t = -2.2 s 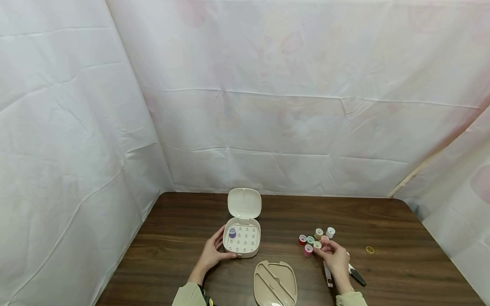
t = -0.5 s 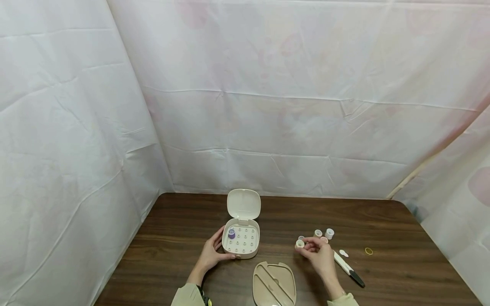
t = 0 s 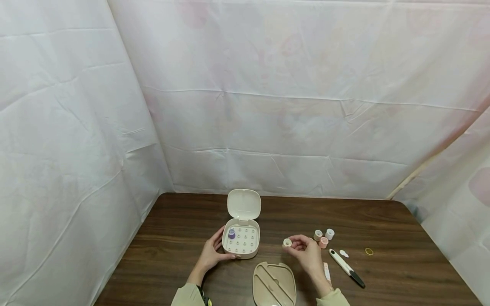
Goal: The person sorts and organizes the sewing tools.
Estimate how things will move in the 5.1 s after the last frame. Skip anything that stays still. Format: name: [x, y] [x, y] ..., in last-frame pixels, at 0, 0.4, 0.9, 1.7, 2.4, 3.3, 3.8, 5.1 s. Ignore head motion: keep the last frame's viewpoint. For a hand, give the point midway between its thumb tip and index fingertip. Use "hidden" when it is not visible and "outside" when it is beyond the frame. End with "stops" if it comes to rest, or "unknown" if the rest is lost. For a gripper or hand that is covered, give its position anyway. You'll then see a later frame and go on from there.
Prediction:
yellow thread spool: [287, 244] [276, 241] [262, 236] [244, 231] [238, 229] stops
right hand: [286, 247] [276, 244] [261, 239] [243, 233] [237, 232] [237, 235] stops

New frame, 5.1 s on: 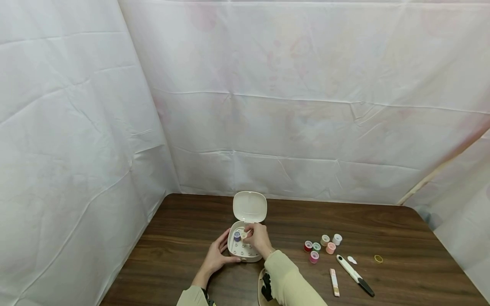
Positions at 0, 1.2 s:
right hand: [243, 239] [255, 243]

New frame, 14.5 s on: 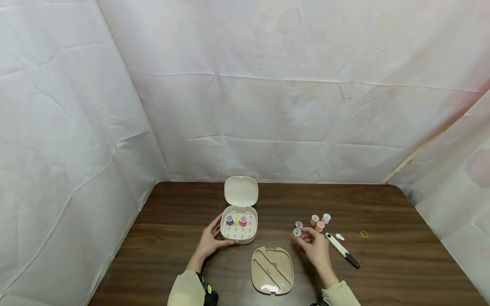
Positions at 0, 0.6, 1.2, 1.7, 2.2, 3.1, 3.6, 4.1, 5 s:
green thread spool: [297, 233] [276, 229] [261, 220] [252, 220] stops
right hand: [297, 237] [275, 232] [258, 223] [251, 222] [250, 222] [249, 223] [250, 224] [250, 224] [266, 226]

